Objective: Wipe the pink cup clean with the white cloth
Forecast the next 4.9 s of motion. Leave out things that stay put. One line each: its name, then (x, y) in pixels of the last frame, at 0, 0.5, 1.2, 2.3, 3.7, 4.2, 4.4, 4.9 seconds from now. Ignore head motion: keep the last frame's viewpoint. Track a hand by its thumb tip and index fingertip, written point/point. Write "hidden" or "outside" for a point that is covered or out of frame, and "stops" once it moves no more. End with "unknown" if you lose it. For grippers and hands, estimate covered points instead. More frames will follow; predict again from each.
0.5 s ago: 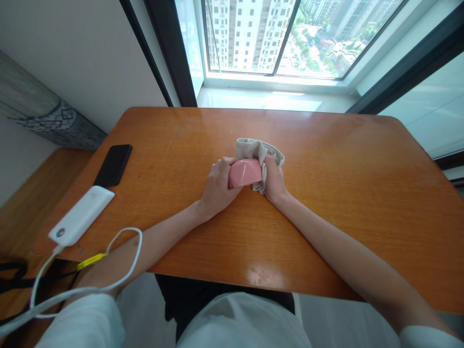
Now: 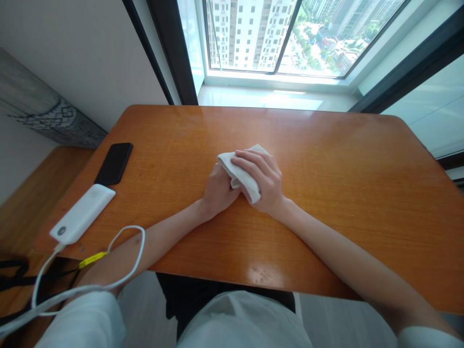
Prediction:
pink cup: (247, 172) (247, 172) (242, 180) (246, 177) hidden (250, 172) (241, 180) (250, 171)
white cloth: (241, 173) (261, 157) (245, 167) (254, 161) (246, 172) (265, 153) (250, 170) (265, 153)
right hand: (239, 180)/(232, 161) (263, 152)/(253, 155) (239, 173)/(236, 160) (252, 161)/(246, 158) (240, 177)/(237, 160) (266, 149)/(254, 152) (242, 173)/(239, 159) (268, 147)/(255, 152)

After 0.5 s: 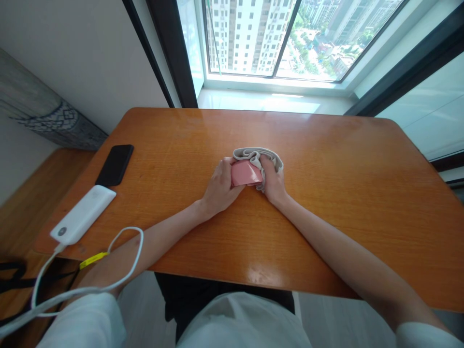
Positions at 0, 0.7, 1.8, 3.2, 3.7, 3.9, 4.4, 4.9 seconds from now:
pink cup: (246, 173) (241, 181) (245, 178) hidden (249, 173) (240, 181) (249, 172) (242, 176)
white cloth: (259, 159) (244, 168) (252, 162) (245, 173) (263, 155) (248, 171) (264, 155) (251, 163)
right hand: (261, 153)/(251, 157) (238, 174)/(235, 162) (251, 162)/(245, 159) (239, 177)/(236, 161) (264, 150)/(253, 153) (241, 173)/(237, 160) (266, 149)/(254, 153) (246, 166)/(240, 158)

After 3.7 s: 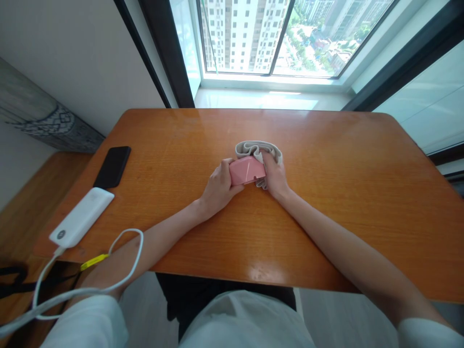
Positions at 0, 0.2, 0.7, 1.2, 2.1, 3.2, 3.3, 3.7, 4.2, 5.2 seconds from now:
pink cup: (246, 171) (238, 180) (246, 170) (240, 175) (245, 170) (243, 175) (245, 173) (243, 173) (242, 173) hidden
white cloth: (260, 153) (245, 169) (260, 153) (248, 161) (260, 154) (251, 157) (257, 153) (253, 152) (250, 155) (216, 138)
left hand: (240, 183)/(236, 164) (243, 183)/(237, 167) (241, 181)/(235, 163) (241, 181)/(235, 167) (238, 182)/(234, 163) (241, 186)/(235, 160) (240, 186)/(236, 153) (240, 186)/(234, 164) (242, 184)/(234, 165) (222, 151)/(217, 146)
right hand: (260, 148)/(250, 152) (238, 172)/(234, 159) (262, 147)/(251, 151) (243, 165)/(236, 157) (258, 149)/(246, 151) (245, 160)/(239, 161) (257, 149)/(251, 155) (252, 153)/(245, 155) (249, 155)/(241, 154) (213, 147)/(201, 135)

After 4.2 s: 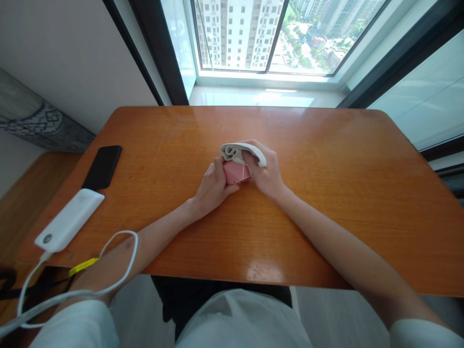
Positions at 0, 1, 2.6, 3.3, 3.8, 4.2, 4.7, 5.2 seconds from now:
pink cup: (236, 172) hidden (240, 153) (236, 157) (236, 157) (235, 158) (226, 166) (241, 157)
white cloth: (243, 153) (209, 137) hidden (252, 143) (232, 157) (250, 143) (236, 152) (257, 142)
left hand: (237, 183)/(228, 164) (216, 150)/(211, 145) (238, 167)/(228, 150) (236, 169)/(225, 151) (232, 166)/(229, 154) (234, 168)/(225, 153) (235, 174)/(231, 159) (234, 171)/(233, 147)
right hand: (242, 153)/(234, 152) (206, 145)/(194, 133) unknown

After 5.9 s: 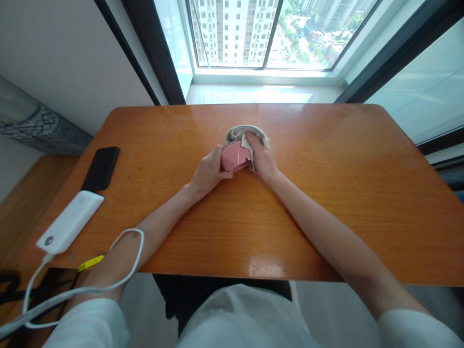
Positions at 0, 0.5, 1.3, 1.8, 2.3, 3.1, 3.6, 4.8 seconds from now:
pink cup: (236, 157) (233, 158) (230, 160) (232, 158) (235, 156) (233, 157) (230, 156) (226, 162)
white cloth: (246, 138) (229, 154) (237, 143) (226, 154) (233, 147) (244, 137) (239, 138) (232, 144)
left hand: (230, 169)/(227, 154) (231, 166)/(226, 158) (232, 169)/(225, 155) (228, 166)/(224, 160) (228, 170)/(223, 156) (227, 170)/(222, 155) (228, 169)/(223, 155) (234, 174)/(228, 164)
right hand: (244, 132)/(236, 138) (217, 162)/(213, 147) (230, 146)/(223, 141) (218, 165)/(207, 147) unknown

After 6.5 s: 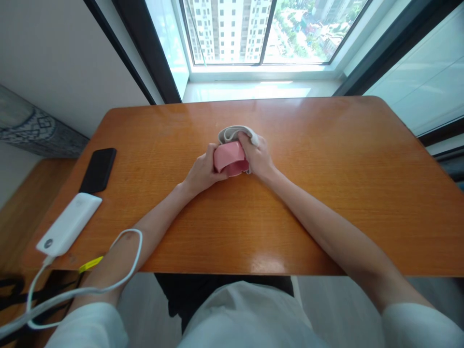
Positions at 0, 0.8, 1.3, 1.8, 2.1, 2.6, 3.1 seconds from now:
white cloth: (239, 134) (247, 140) (228, 151) (243, 137) (238, 136) (226, 149) (248, 140)
left hand: (230, 173)/(223, 152) (230, 172)/(224, 154) (226, 167)/(221, 161) (230, 170)/(224, 151) (232, 170)/(222, 153) (226, 162)/(222, 155) (230, 166)/(221, 151)
right hand: (239, 130)/(231, 138) (247, 124)/(238, 138) (214, 166)/(202, 147) (243, 125)/(232, 137) (236, 134)/(227, 138) (211, 162)/(201, 142) (256, 129)/(239, 135)

